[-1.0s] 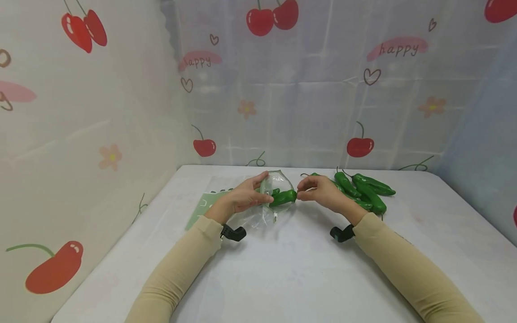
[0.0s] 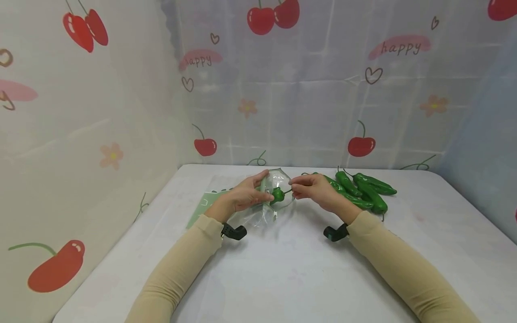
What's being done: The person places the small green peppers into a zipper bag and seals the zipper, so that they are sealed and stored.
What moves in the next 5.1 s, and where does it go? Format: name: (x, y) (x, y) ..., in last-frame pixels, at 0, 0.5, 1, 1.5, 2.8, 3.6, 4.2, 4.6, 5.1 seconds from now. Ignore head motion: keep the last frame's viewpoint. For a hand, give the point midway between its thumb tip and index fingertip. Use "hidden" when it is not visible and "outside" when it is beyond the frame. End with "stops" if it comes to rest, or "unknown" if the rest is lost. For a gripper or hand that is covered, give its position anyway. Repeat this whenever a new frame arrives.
green pepper: (267, 201) (262, 202) (257, 205) (255, 206) stops
right hand: (293, 186) (288, 185) (282, 190) (280, 192) (305, 188) (322, 188) (340, 181) (351, 179) (359, 181)

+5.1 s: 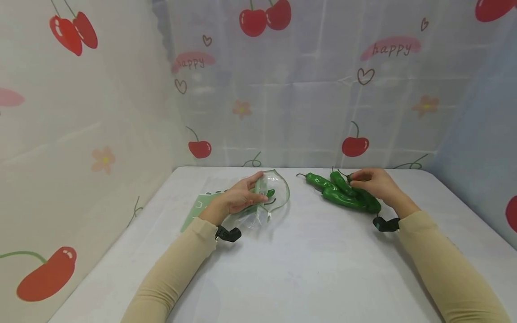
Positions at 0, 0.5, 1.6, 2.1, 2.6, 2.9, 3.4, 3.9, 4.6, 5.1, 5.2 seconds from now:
green pepper: (368, 199) (368, 199) (366, 195) (366, 194) (367, 189) (363, 184) (354, 180) (344, 181) (335, 176) (323, 174) (319, 175)
right hand: (353, 181) (359, 185) (362, 195) (365, 197) (367, 193) (364, 188) (356, 183) (348, 184) (343, 178) (332, 175) (328, 176)

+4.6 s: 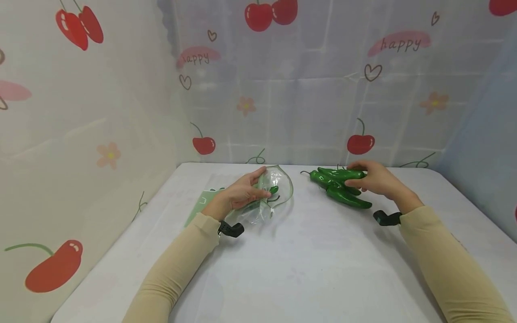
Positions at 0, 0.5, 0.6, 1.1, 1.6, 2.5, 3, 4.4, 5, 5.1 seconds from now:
green pepper: (341, 174) (328, 172) (325, 173) (306, 179) (296, 185) (280, 191) (275, 193) (264, 194) (261, 197) (259, 198)
right hand: (347, 176) (336, 173) (333, 173) (317, 178) (308, 184) (295, 187) (292, 188) (284, 180) stops

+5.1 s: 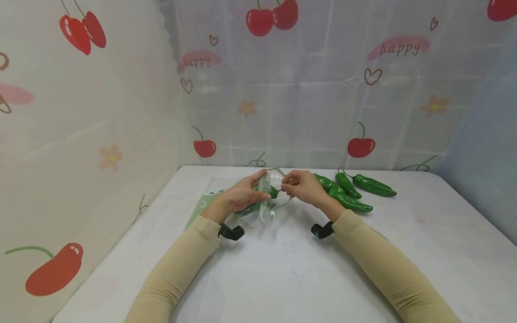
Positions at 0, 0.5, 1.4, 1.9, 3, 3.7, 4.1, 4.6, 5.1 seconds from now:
right hand: (284, 186) (280, 189) (283, 187) (291, 187) (322, 191) (343, 191) (348, 194) (351, 200) (350, 205)

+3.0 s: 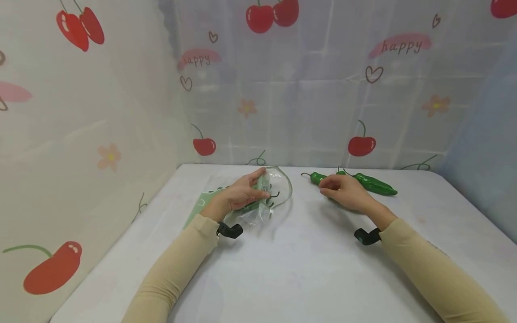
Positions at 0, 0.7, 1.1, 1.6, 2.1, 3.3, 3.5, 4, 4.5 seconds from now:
green pepper: (350, 201) (350, 201) (350, 201) (347, 200) (345, 201) (339, 191) (338, 187) (332, 183) (324, 180)
right hand: (322, 190) (344, 190) (349, 193) (351, 199) (351, 204) (345, 192) (344, 188) (339, 183) (329, 179)

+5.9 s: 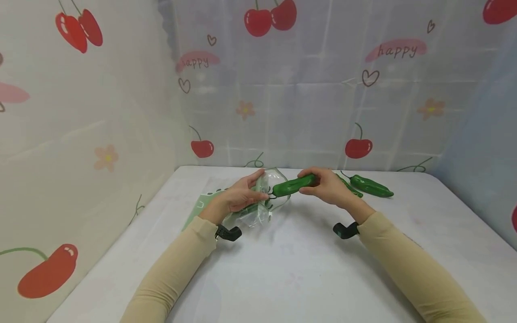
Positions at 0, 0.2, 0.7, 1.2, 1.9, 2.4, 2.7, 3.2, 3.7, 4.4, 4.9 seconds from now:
green pepper: (295, 185) (291, 186) (287, 188) (283, 191) (276, 193) (271, 194) (268, 196) (262, 199) (260, 201) stops
right hand: (301, 184) (298, 186) (294, 188) (290, 190) (286, 192) (283, 187) (282, 186) (277, 191) (275, 191) (280, 191) (289, 188)

